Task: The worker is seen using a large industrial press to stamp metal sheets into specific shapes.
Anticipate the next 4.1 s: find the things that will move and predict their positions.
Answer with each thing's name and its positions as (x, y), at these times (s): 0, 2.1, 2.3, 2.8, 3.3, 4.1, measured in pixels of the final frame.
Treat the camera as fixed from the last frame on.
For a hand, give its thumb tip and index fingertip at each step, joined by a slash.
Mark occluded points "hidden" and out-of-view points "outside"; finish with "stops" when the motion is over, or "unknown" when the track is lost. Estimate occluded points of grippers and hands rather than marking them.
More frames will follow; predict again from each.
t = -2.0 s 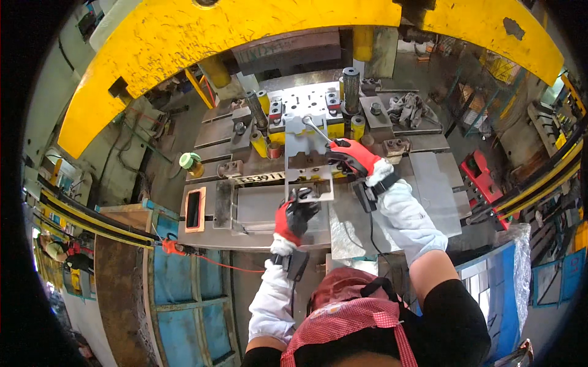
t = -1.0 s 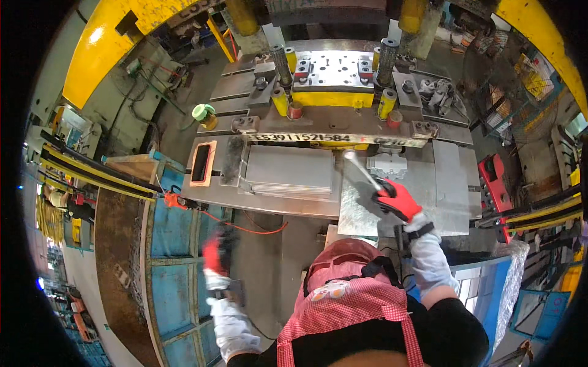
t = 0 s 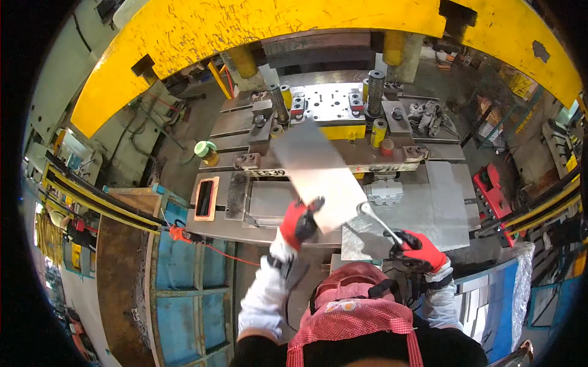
metal magnetic pickup wand: (384, 227) (360, 180) (359, 180) (359, 180) (360, 182) (382, 149)
rectangular steel sheet: (319, 174) (319, 131) (321, 131) (322, 133) (323, 135) (324, 128)
left hand: (324, 216)/(322, 202) (310, 153)/(321, 154) (308, 153)/(321, 154) (308, 155)/(321, 155) (309, 153)/(321, 155) (304, 153)/(316, 156)
right hand: (401, 255)/(392, 235) (370, 206)/(367, 207) (370, 204)/(368, 204) (371, 213)/(363, 209) (369, 210)/(369, 210) (385, 174)/(382, 162)

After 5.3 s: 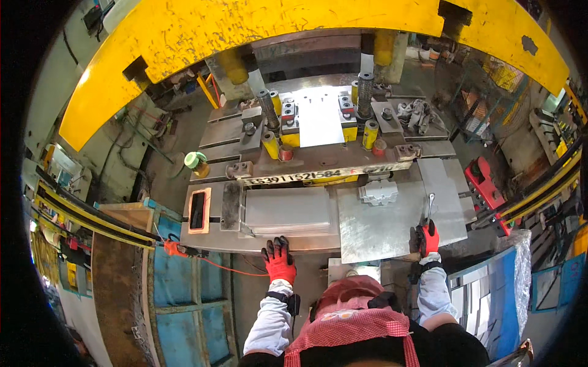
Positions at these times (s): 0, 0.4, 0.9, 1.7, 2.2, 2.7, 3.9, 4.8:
metal magnetic pickup wand: (429, 212) (433, 212) (429, 212) (429, 212) (401, 176) (343, 110) (398, 205) (356, 153)
rectangular steel sheet: (320, 118) (320, 118) (320, 118) (320, 118) (320, 118) (321, 119) (307, 213) (337, 156)
small stamped steel part: hidden hidden hidden hidden hidden (326, 98) (378, 191) hidden
right hand: (423, 228)/(427, 221) (422, 228)/(426, 220) (423, 227)/(425, 221) (421, 226)/(424, 221) (397, 209)/(403, 188) (357, 135)/(351, 129) (402, 225)/(399, 217) (372, 179)/(366, 168)

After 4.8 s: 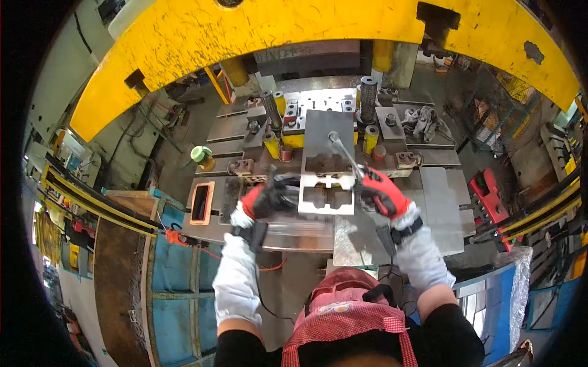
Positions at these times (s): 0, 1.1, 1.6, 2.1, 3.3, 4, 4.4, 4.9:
metal magnetic pickup wand: (350, 159) (431, 223) (430, 223) (429, 221) (425, 217) (359, 194) (398, 216) (370, 210)
rectangular steel sheet: (328, 161) (324, 131) (322, 131) (321, 130) (321, 133) (281, 221) (118, 303) hidden
small stamped steel part: hidden hidden hidden hidden hidden (331, 170) (377, 197) (375, 199)
left hand: (276, 177)/(291, 177) (312, 161)/(323, 158) (309, 160)/(323, 158) (308, 159)/(322, 157) (308, 167)/(321, 163) (271, 270)/(270, 255) (172, 277)/(173, 268) (266, 263)/(276, 256)
right hand: (365, 185)/(359, 174) (420, 235)/(421, 236) (421, 235)/(424, 232) (420, 235)/(424, 231) (411, 237)/(420, 224) (374, 218)/(368, 205) (406, 237)/(401, 229) (382, 233)/(377, 221)

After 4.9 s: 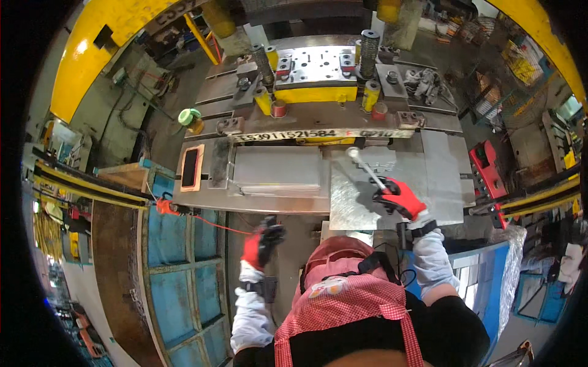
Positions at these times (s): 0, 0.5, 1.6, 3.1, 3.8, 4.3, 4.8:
metal magnetic pickup wand: (369, 171) (333, 150) (357, 146) (351, 146) (349, 146) (352, 143) (330, 68)
rectangular steel sheet: (277, 166) (270, 162) (317, 82) (312, 88) (313, 89) stops
left hand: (259, 228)/(269, 219) (287, 181)/(303, 177) (297, 115)/(309, 110) (299, 114)/(309, 110) (297, 113)/(312, 107) (300, 114)/(312, 112) (296, 116)/(306, 112)
right hand: (381, 196)/(376, 183) (346, 171)/(348, 168) (369, 168)/(361, 157) (362, 176)/(356, 175) (364, 185)/(352, 180) (363, 174)/(360, 173) (334, 80)/(334, 87)

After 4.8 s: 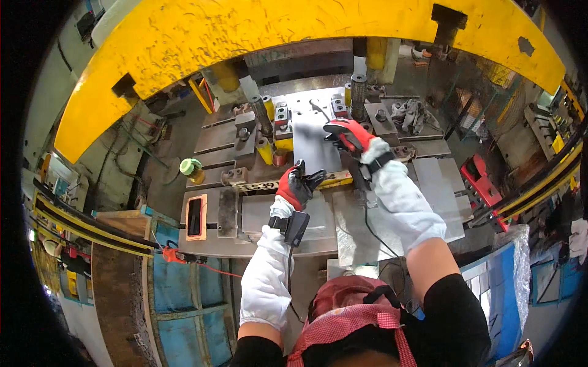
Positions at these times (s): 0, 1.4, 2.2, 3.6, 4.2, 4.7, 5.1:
metal magnetic pickup wand: (326, 117) (427, 211) (428, 212) (419, 214) (332, 114) (403, 182) (396, 200)
rectangular steel sheet: (315, 138) (312, 121) (312, 121) (312, 121) (312, 121) (287, 128) (308, 203)
small stamped steel part: hidden hidden hidden hidden (317, 101) (379, 161) (377, 191)
left hand: (298, 165)/(306, 160) (290, 258)/(279, 242) (290, 261)/(282, 244) (291, 261)/(283, 244) (316, 169)/(325, 166) (278, 181)/(277, 173) (275, 178)/(274, 174)
right hand: (331, 128)/(331, 134) (422, 223)/(419, 228) (423, 223)/(422, 228) (415, 230)/(417, 219) (341, 126)/(339, 130) (410, 208)/(405, 193) (401, 230)/(399, 210)

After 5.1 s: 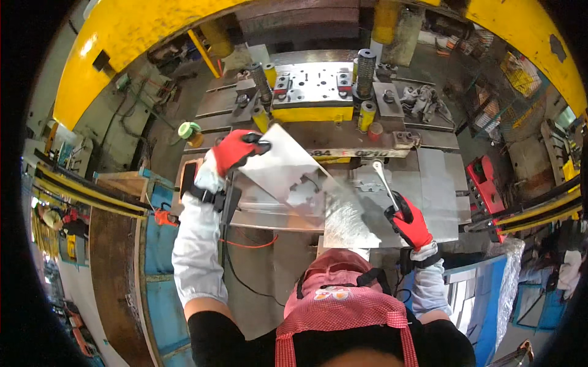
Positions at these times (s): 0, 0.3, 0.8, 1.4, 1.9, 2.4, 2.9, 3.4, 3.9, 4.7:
metal magnetic pickup wand: (388, 188) (336, 206) (332, 106) (350, 115) (426, 204) (429, 203) (427, 203) (427, 203) (427, 204) (330, 167)
rectangular steel sheet: (294, 179) (315, 194) (316, 104) (309, 109) (307, 106) (310, 108) (309, 107) (312, 107) (315, 106) (281, 198)
left hand: (260, 151)/(260, 147) (290, 152)/(298, 141) (294, 153)/(314, 159) (300, 142)/(319, 144) (301, 140)/(317, 141) (303, 139)/(318, 140) (302, 139)/(316, 141) (302, 140)/(318, 140) (302, 139)/(319, 142) (269, 245)/(272, 230)
right hand: (389, 221)/(390, 199) (353, 238)/(349, 202) (339, 127)/(331, 123) (350, 133)/(359, 116) (416, 216)/(420, 212) (415, 216)/(424, 211) (415, 216)/(422, 212) (415, 215)/(425, 211) (414, 216)/(419, 214) (349, 190)/(342, 182)

